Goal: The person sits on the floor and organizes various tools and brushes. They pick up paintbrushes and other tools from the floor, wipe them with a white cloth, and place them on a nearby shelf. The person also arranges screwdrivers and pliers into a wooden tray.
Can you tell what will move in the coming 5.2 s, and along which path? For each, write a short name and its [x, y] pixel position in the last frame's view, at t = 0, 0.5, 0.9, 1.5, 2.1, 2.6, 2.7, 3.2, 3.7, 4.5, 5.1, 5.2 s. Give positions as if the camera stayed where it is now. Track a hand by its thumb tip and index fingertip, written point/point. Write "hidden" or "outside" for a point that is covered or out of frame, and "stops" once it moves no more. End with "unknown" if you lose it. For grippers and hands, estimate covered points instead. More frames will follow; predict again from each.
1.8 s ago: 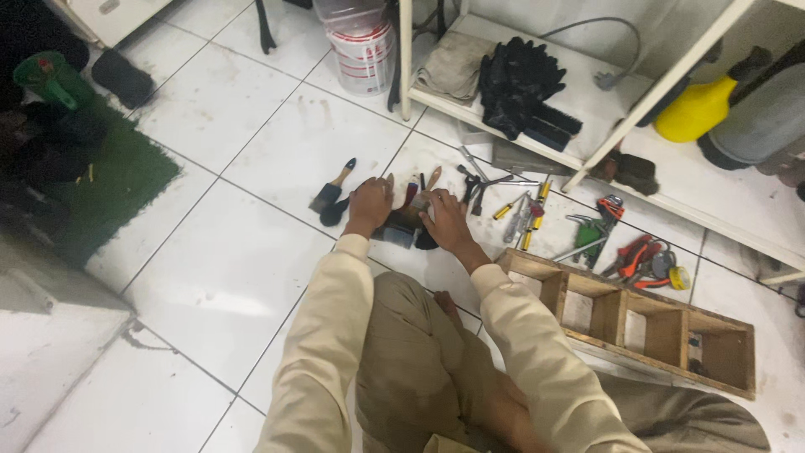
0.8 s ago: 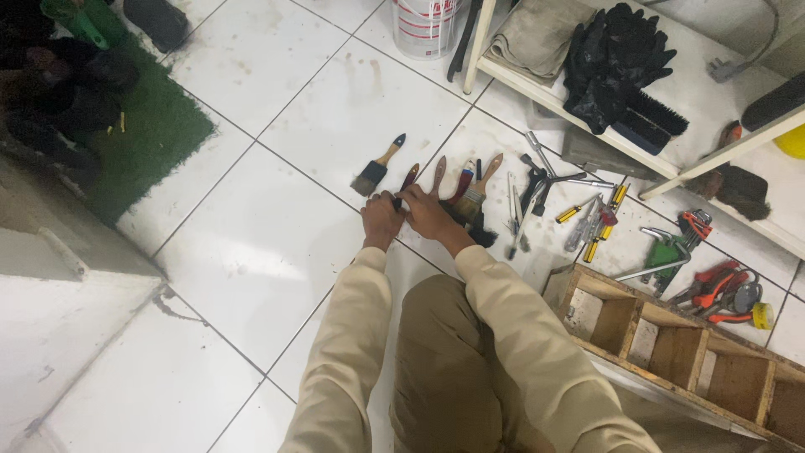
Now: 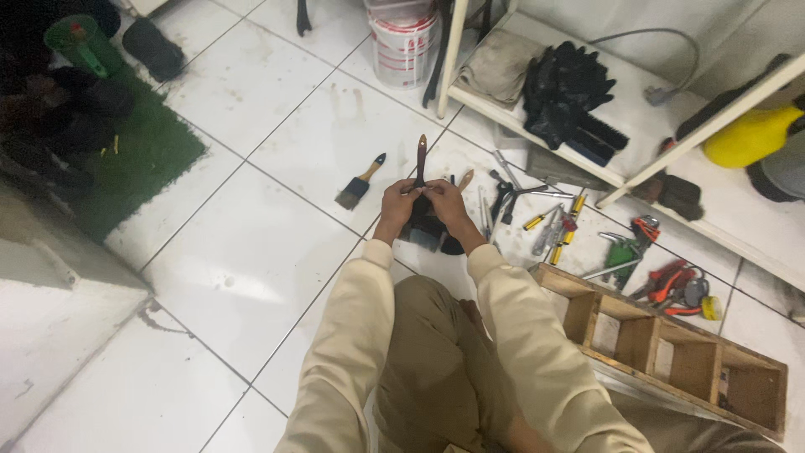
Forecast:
round brush with dark red, orange-tipped handle: [420, 174] [505, 193] [573, 215] [647, 238] [669, 244] [671, 206] [667, 202] [677, 186] [677, 178] [678, 171] [669, 180] [669, 180]
left hand: [420, 188]/[417, 180] [504, 193]/[492, 187] [573, 216]/[565, 210] [644, 263]/[641, 247] [641, 267]/[639, 265] [642, 262]/[631, 272] [643, 262]/[630, 275] [652, 219]/[651, 203] [671, 208]/[668, 189] [660, 210]/[675, 178] [629, 216]/[639, 197] [622, 217]/[632, 196]
right hand: [420, 189]/[423, 184] [504, 196]/[505, 190] [582, 216]/[581, 213] [632, 247]/[637, 236] [667, 251]/[669, 242] [673, 213]/[680, 205] [669, 210]/[677, 202] [675, 194]/[684, 191] [685, 183]/[692, 188] [672, 184]/[687, 180] [655, 209]/[667, 195] [640, 210]/[649, 198]

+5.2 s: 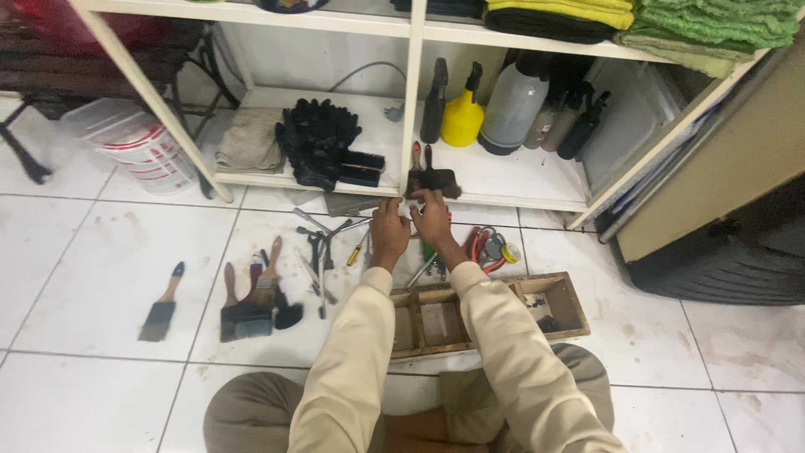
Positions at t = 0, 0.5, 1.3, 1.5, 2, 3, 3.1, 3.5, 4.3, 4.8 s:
paintbrush with brown wooden handle and black head: [230, 303] [230, 303] [230, 303] [234, 302] [239, 302] [278, 252] [294, 247] [365, 240] [462, 206] [466, 183]
left hand: [402, 219]/[400, 199] [332, 234]/[327, 219] [211, 311]/[207, 295] [225, 323]/[220, 311] [233, 320]/[228, 313] [285, 272]/[275, 262] [299, 266]/[288, 251] [375, 254]/[359, 239] [467, 232]/[451, 205] [465, 203]/[456, 181]
right hand: [413, 206]/[413, 194] [346, 229]/[338, 214] [226, 313]/[219, 303] [229, 331]/[221, 321] [248, 322]/[239, 317] [284, 266]/[284, 252] [300, 259]/[301, 246] [371, 248]/[371, 238] [473, 228]/[474, 212] [471, 199]/[474, 186]

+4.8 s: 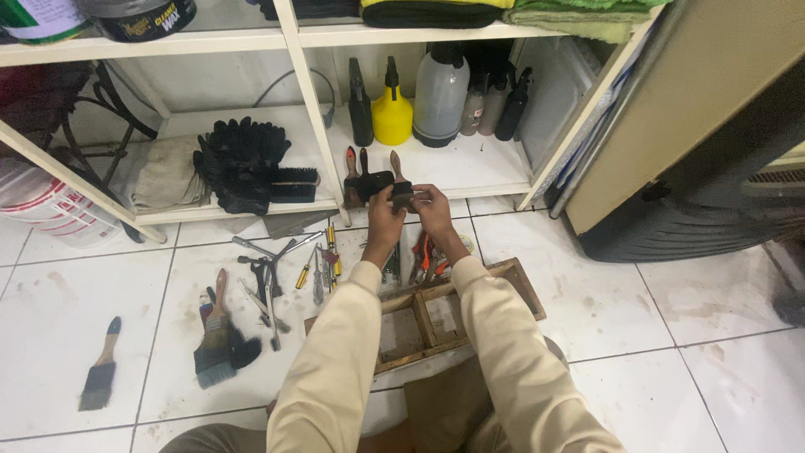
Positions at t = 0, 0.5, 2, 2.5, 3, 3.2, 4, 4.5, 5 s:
left hand: [402, 206]/[389, 185] [382, 196]/[375, 173] [374, 266]/[369, 246] [371, 269]/[371, 265] [373, 278]/[373, 275] [374, 282]/[375, 277] [376, 294]/[377, 288] [372, 295]/[375, 287] [371, 299]/[375, 297]
right hand: [411, 200]/[411, 187] [401, 186]/[402, 176] [384, 249]/[379, 244] [385, 264]/[377, 260] [382, 269]/[378, 268] [380, 272]/[378, 271] [386, 286]/[378, 279] [382, 283]/[375, 278] [379, 289]/[375, 285]

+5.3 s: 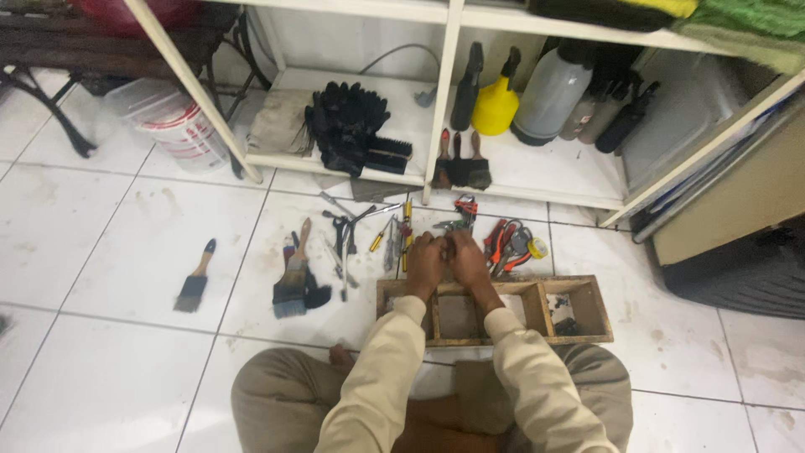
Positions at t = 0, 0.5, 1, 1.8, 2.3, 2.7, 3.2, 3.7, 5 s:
paintbrush with blue-tipped wooden handle: [196, 278] [196, 278] [196, 278] [203, 268] [212, 269] [232, 274] [244, 270] [278, 234] [483, 231]
left hand: [441, 252]/[443, 249] [408, 254]/[412, 242] [282, 255]/[281, 251] [182, 293]/[170, 281] [207, 290]/[187, 290] [228, 291]/[210, 293] [227, 292]/[218, 285] [270, 257]/[252, 247] [475, 263]/[472, 234]
right hand: [448, 246]/[445, 236] [436, 251]/[431, 237] [337, 251]/[329, 238] [205, 290]/[190, 279] [212, 297]/[189, 272] [230, 289]/[215, 262] [242, 290]/[236, 260] [277, 244]/[286, 220] [483, 252]/[490, 226]

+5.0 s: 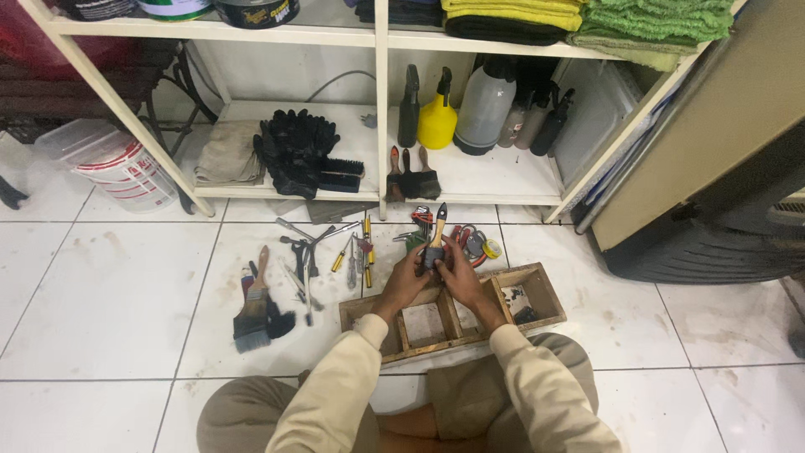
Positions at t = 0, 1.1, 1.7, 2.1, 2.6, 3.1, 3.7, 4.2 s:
paintbrush with blue-tipped wooden handle: [435, 240] [458, 217] [452, 170] [449, 162] stops
left hand: [431, 271]/[426, 244] [437, 235]/[432, 219] [458, 201]/[460, 179] [455, 206]/[458, 182] [460, 204]/[455, 185] [428, 231]/[422, 233] [388, 247]/[384, 249] [335, 248]/[338, 252]
right hand: [437, 260]/[441, 234] [463, 228]/[473, 210] [462, 185]/[465, 179] [460, 181]/[464, 181] [463, 185]/[461, 175] [444, 210]/[451, 219] [408, 240]/[406, 237] [404, 249]/[406, 247]

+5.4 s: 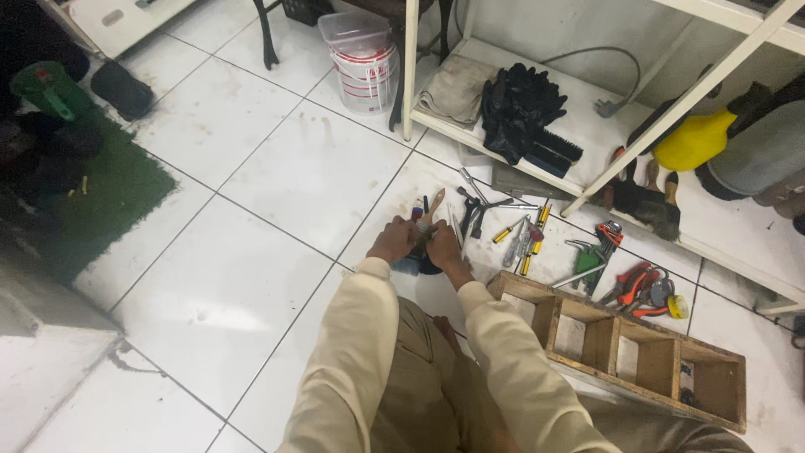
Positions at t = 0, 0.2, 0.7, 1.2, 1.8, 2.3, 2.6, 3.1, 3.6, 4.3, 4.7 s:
paintbrush with pale wooden handle and metal band: [426, 219] [428, 220] [423, 223] [406, 217] [394, 215] stops
black round detailing brush: [428, 248] [428, 248] [426, 243] [446, 237] [491, 225] [564, 234] [592, 260] [638, 269] [642, 270] [655, 277] [649, 277]
left hand: [414, 242]/[413, 231] [418, 252]/[427, 233] [429, 239]/[429, 233] [406, 224]/[406, 221] [475, 214]/[463, 227] [541, 265]/[546, 248] [569, 287]/[575, 268] [619, 289]/[623, 267] [606, 272]/[597, 280] [618, 280]/[620, 274] [619, 282]/[625, 277]
right hand: [433, 238]/[434, 229] [431, 246]/[436, 240] [421, 249]/[432, 238] [441, 245]/[450, 235] [491, 232]/[490, 217] [552, 247]/[556, 228] [579, 260]/[588, 244] [622, 270]/[627, 265] [643, 274]/[646, 268] [651, 280]/[658, 268] [649, 281]/[654, 267]

